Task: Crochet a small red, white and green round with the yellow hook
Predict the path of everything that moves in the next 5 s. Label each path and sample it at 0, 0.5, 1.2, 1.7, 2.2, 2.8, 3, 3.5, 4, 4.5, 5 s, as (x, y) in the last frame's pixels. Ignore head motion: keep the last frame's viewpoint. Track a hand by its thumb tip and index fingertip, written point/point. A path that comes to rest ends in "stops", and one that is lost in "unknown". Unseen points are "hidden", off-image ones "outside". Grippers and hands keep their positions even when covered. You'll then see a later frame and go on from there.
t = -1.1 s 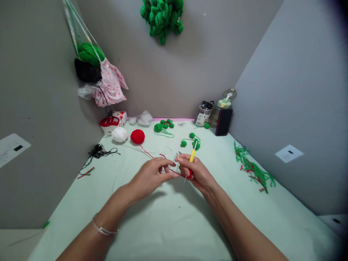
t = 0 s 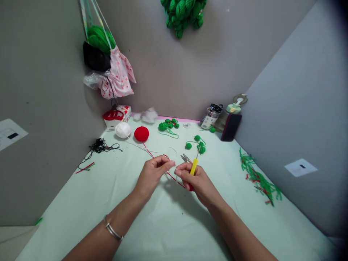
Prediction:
yellow crochet hook: (194, 167) (193, 172) (206, 169) (200, 195) (211, 186) (215, 195) (214, 179) (217, 168) (206, 193) (218, 170) (210, 171)
small red crocheted round: (190, 187) (191, 194) (189, 178) (182, 176) (186, 177) (189, 176) (188, 176) (181, 173) (185, 175) stops
left hand: (175, 159)/(169, 166) (161, 152)/(174, 166) (172, 157)/(171, 155) (187, 167)/(183, 157) (189, 168)/(184, 155) (194, 176)/(187, 154) (190, 172)/(186, 155) (184, 169)/(181, 153) (189, 170)/(185, 155) (188, 171)/(186, 156) (191, 176)/(186, 156)
right hand: (174, 169)/(176, 175) (172, 176)/(173, 182) (187, 169)/(185, 168) (186, 175)/(177, 169) (189, 173)/(183, 168) (192, 173)/(188, 168) (190, 170)/(189, 167) (198, 165)/(194, 164) (190, 173)/(183, 169) (199, 167)/(193, 168) (193, 170)/(188, 169)

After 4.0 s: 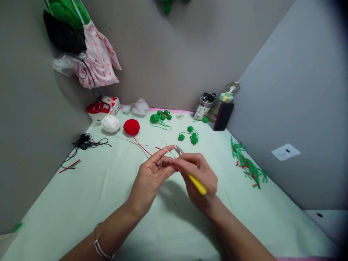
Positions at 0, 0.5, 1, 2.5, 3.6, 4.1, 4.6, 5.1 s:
yellow crochet hook: (196, 183) (208, 159) (200, 161) (211, 162) (212, 159) (209, 164) (205, 157) (209, 154)
small red crocheted round: (175, 167) (175, 168) (177, 167) (173, 165) (174, 166) (174, 166) (179, 164) (184, 163)
right hand: (180, 165)/(172, 161) (189, 158)/(183, 160) (183, 161)/(178, 160) (191, 161)/(183, 165) (191, 160)/(185, 163) (188, 162)/(180, 165) (188, 158)/(182, 160) (193, 154)/(188, 159)

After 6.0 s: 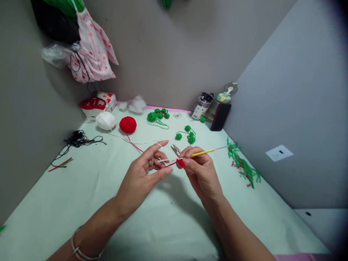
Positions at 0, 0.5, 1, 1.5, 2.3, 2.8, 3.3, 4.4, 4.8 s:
yellow crochet hook: (198, 154) (199, 153) (206, 167) (201, 166) (204, 155) (210, 157) (212, 172) (184, 201) (205, 190)
small red crocheted round: (180, 163) (182, 162) (175, 166) (172, 165) (170, 166) stops
left hand: (172, 164)/(168, 142) (167, 161)/(171, 148) (168, 160)/(170, 150) (170, 161)/(167, 149) (171, 163)/(169, 148) (169, 165)/(169, 150) (169, 166)/(166, 151) (173, 164)/(168, 148) (174, 163)/(165, 146)
right hand: (181, 159)/(186, 158) (184, 158)/(190, 157) (179, 164)/(181, 166) (181, 164)/(174, 161) (188, 156)/(180, 158) (192, 159)/(183, 163) (190, 167)/(179, 168) (175, 173)/(163, 170) (181, 171)/(172, 169)

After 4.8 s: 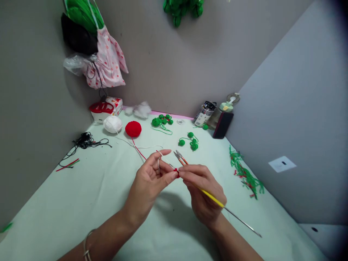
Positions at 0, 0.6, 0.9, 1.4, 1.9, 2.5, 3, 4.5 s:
yellow crochet hook: (211, 196) (211, 173) (207, 169) (207, 163) (210, 192) (212, 167) (218, 184) (215, 184)
small red crocheted round: (176, 173) (179, 173) (179, 172) (181, 171) (175, 168) (182, 182) (179, 173) (178, 174)
left hand: (180, 169)/(172, 152) (179, 170)/(174, 150) (181, 170)/(176, 151) (184, 172)/(180, 156) (181, 170)/(177, 156) (178, 173)/(180, 156) (177, 167)/(176, 154) (177, 170)/(174, 154)
right hand: (187, 177)/(180, 175) (192, 170)/(187, 170) (193, 169)/(187, 169) (195, 164)/(189, 168) (187, 177)/(179, 174) (196, 171)/(187, 177) (194, 178)/(184, 176) (190, 176)/(184, 173)

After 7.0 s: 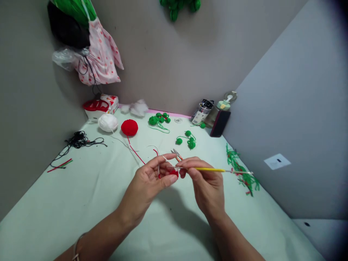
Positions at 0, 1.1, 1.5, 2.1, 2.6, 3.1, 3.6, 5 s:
yellow crochet hook: (209, 170) (213, 213) (217, 186) (214, 173) (207, 161) (215, 183) (199, 215) (211, 186)
small red crocheted round: (174, 174) (171, 174) (172, 173) (173, 172) (183, 174) (173, 176) stops
left hand: (180, 174)/(178, 156) (175, 171)/(172, 153) (173, 171)/(168, 149) (176, 171)/(169, 151) (180, 175)/(181, 158) (170, 168)/(174, 159) (175, 172)/(174, 155) (178, 170)/(179, 159)
right hand: (188, 168)/(182, 168) (185, 186)/(175, 184) (193, 178)/(183, 176) (193, 171)/(184, 173) (195, 163)/(188, 170) (190, 177)/(179, 178) (179, 182)/(169, 177) (186, 175)/(180, 171)

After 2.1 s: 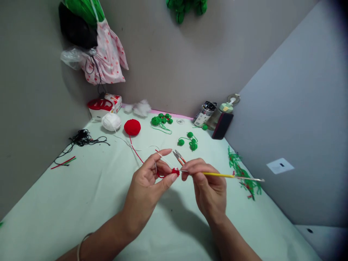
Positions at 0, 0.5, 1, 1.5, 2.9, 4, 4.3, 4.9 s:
yellow crochet hook: (217, 175) (211, 162) (218, 184) (202, 216) (214, 187) (211, 164) (217, 167) (220, 186)
small red crocheted round: (175, 173) (186, 175) (176, 177) (174, 173) (175, 175) (177, 174) (175, 175) (173, 174)
left hand: (179, 171)/(172, 152) (182, 176)/(183, 158) (172, 168)/(177, 159) (178, 172)/(177, 156) (181, 171)/(182, 159) (182, 172)/(179, 156) (180, 171)/(180, 157) (178, 170)/(178, 156)
right hand: (196, 172)/(187, 173) (198, 164)/(191, 170) (193, 178)/(182, 179) (181, 183)/(172, 177) (189, 176)/(183, 172) (195, 165)/(190, 166) (199, 167)/(192, 170) (194, 179)/(185, 177)

